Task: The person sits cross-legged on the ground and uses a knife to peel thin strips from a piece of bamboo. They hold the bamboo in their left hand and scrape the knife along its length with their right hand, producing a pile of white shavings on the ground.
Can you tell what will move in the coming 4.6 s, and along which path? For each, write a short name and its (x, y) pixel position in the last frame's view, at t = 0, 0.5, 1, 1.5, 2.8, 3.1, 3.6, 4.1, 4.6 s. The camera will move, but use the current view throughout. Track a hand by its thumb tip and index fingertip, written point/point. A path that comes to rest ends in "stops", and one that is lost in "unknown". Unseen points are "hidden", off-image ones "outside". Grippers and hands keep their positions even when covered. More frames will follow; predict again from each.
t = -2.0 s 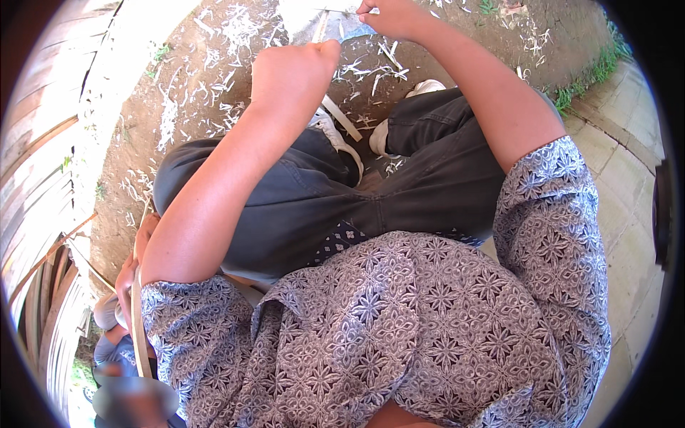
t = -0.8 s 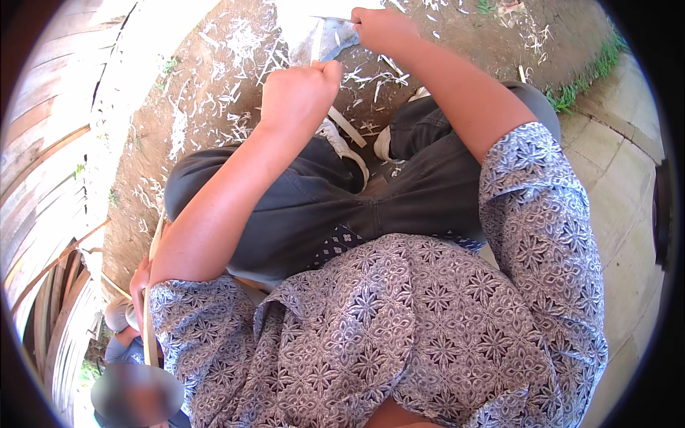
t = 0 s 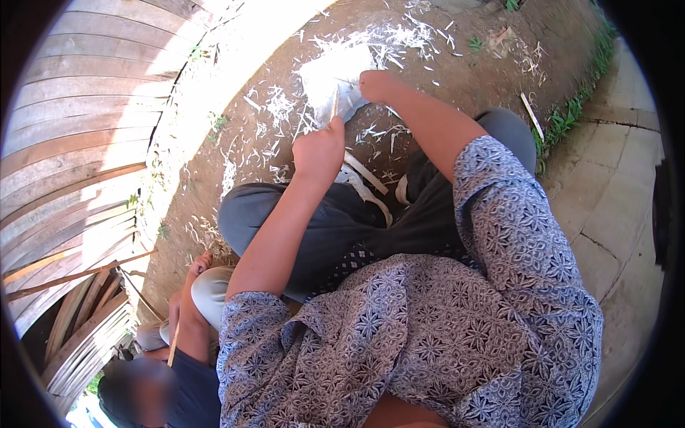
short pale bamboo stick: (335, 105) (329, 114) (325, 113) (322, 114) (292, 87) (292, 71) (292, 73) (302, 74) (306, 74)
curved knife with wooden handle: (356, 85) (348, 88) (353, 91) (351, 86) (344, 92) (346, 90) (327, 78) stops
left hand: (330, 140)/(329, 131) (327, 151)/(325, 138) (322, 149)/(317, 141) (318, 137)/(309, 138) (293, 78)/(289, 85) (281, 60)/(281, 66) (277, 64)/(280, 68) (285, 62)/(287, 67) (290, 61)/(291, 67)
right hand: (362, 88)/(362, 86) (363, 95)/(359, 92) (356, 93)/(358, 90) (359, 90)/(358, 87) (349, 99)/(349, 90) (351, 97)/(350, 89) (331, 84)/(330, 76) stops

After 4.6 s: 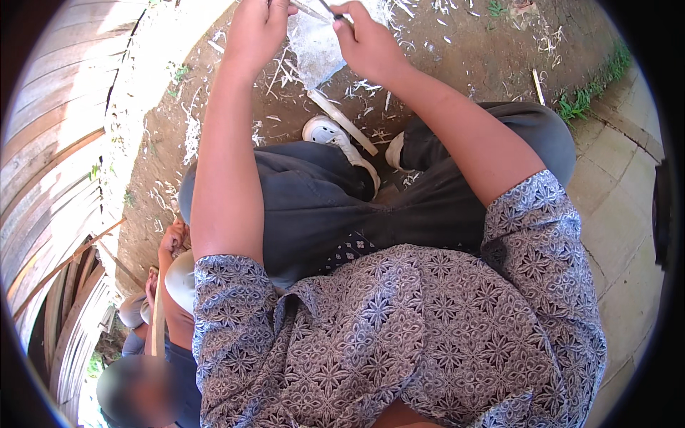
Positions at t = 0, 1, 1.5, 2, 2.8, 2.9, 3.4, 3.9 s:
short pale bamboo stick: (303, 7) (290, 57) (293, 52) (281, 55) (276, 8) (279, 9) stops
curved knife with wooden handle: (335, 15) (326, 39) (327, 46) (304, 52) (317, 26) (313, 22) (307, 22) (305, 21)
left hand: outside (283, 69)/(275, 64) (283, 65)/(269, 67) (281, 61)/(268, 63) outside (269, 1)/outside (273, 10)/(267, 6) (274, 12)/(267, 6)
right hand: (336, 26)/(336, 13) (330, 51)/(327, 43) (326, 51)/(327, 47) (304, 61)/(308, 53) (316, 31)/(320, 28) (313, 28)/(316, 27) (308, 28)/(313, 29) (307, 27)/(309, 28)

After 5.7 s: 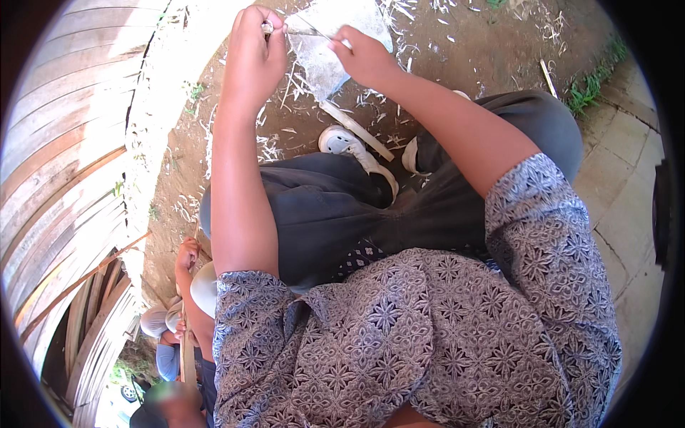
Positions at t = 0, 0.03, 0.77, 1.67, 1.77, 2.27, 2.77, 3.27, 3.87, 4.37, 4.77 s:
curved knife with wooden handle: (330, 39) (340, 43) (327, 41) (323, 41) (330, 44) (311, 39) (323, 44) (322, 41) (348, 47) (356, 50) (345, 47)
right hand: (321, 45)/(327, 44) (325, 45)/(331, 44) (320, 44)/(326, 43) (319, 48)/(325, 48) (329, 48)/(335, 50) (320, 48)/(324, 49) (329, 54)/(323, 47) (332, 52)/(328, 46) (351, 53)/(347, 49) stops

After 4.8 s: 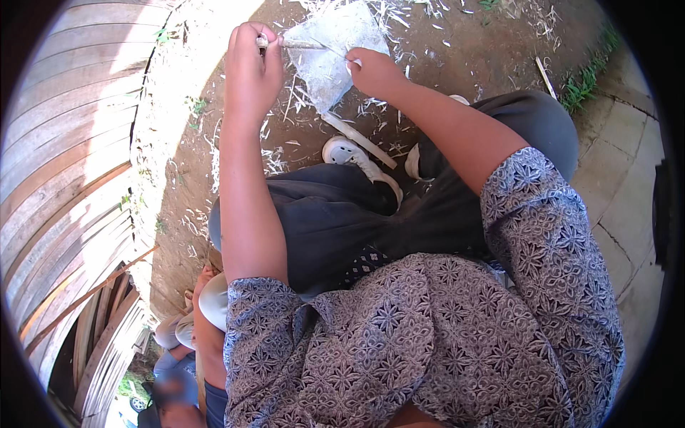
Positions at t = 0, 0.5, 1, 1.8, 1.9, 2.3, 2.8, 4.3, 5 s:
short pale bamboo stick: (291, 44) (291, 45) (271, 48) (269, 57) (272, 55) (284, 53) (277, 48) (287, 43) (284, 53)
curved knife with wooden handle: (345, 58) (357, 62) (323, 60) (320, 63) (316, 62) (337, 59) (306, 52) (352, 58) (343, 57)
left hand: (274, 43)/(268, 41) (275, 39)/(265, 37) (261, 42)/(245, 41) (266, 59)/(249, 64) (268, 60)/(249, 61) (275, 54)/(252, 59) (274, 43)/(258, 68) (275, 34)/(260, 62) (273, 50)/(259, 56)
right hand: (349, 66)/(347, 63) (353, 65)/(353, 64) (331, 69)/(329, 65) (327, 69)/(325, 64) (325, 70)/(322, 64) (338, 63)/(335, 59) (309, 60)/(309, 58) (352, 64)/(356, 64) (344, 63)/(347, 64)

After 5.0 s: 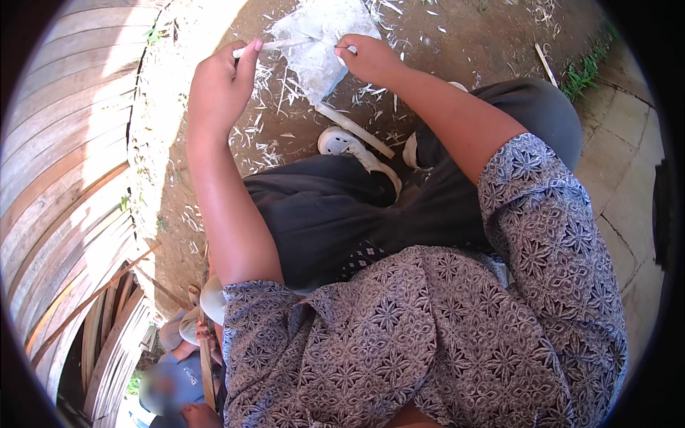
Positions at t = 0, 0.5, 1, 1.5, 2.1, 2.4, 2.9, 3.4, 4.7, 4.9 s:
short pale bamboo stick: (272, 46) (270, 45) (268, 41) (258, 39) (278, 33) (265, 41) (261, 37) (255, 43) (276, 40) (268, 40)
curved knife with wooden handle: (336, 46) (335, 38) (319, 44) (305, 42) (355, 52) (286, 43) (322, 44) (324, 51) (323, 39) (348, 44)
left hand: (260, 43)/(247, 50) (254, 39)/(244, 67) (252, 31)/(245, 64) (240, 27)/(235, 60) (258, 19)/(246, 59) (246, 29)/(244, 61) (241, 26)/(239, 62) (230, 31)/(232, 67) (252, 23)/(249, 54) (243, 23)/(241, 52)
right hand: (336, 52)/(340, 53) (338, 43)/(340, 43) (323, 54)/(323, 53) (310, 49)/(308, 44) (356, 58)/(357, 55) (283, 49)/(287, 48) (325, 54)/(328, 52) (327, 54)/(330, 54) (325, 46)/(327, 43) (354, 53)/(356, 49)

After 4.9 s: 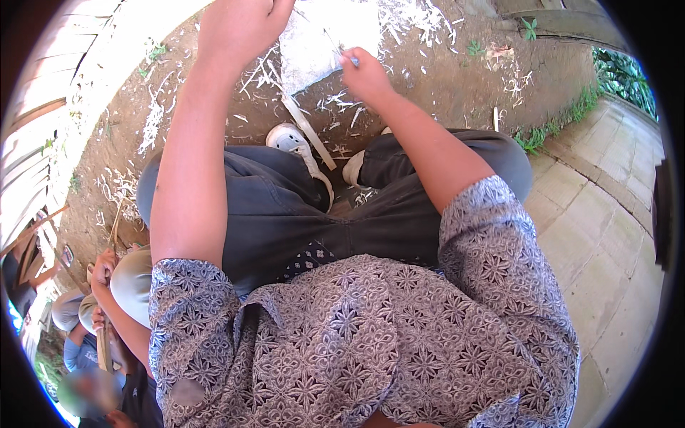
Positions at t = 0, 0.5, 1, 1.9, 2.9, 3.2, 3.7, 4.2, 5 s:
short pale bamboo stick: (296, 12) (290, 11) (288, 9) (296, 14) (285, 16) (314, 11) (301, 9) (289, 7) (292, 32)
curved knife with wooden handle: (342, 50) (322, 34) (344, 54) (343, 43) (361, 22) (350, 11) (282, 127) (421, 15) (326, 49)
left hand: outside/(261, 11) outside/(263, 9) outside/(254, 5) outside/(265, 17) outside/(267, 15) outside/(284, 5) (358, 5)/(326, 4) (285, 4)/(277, 0) (291, 31)/(275, 31)
right hand: (344, 60)/(346, 57) (324, 44)/(325, 42) (343, 61)/(346, 60) (338, 48)/(343, 49) (356, 13)/(366, 14) outside (287, 136)/(253, 115) (416, 6)/outside (330, 59)/(325, 48)

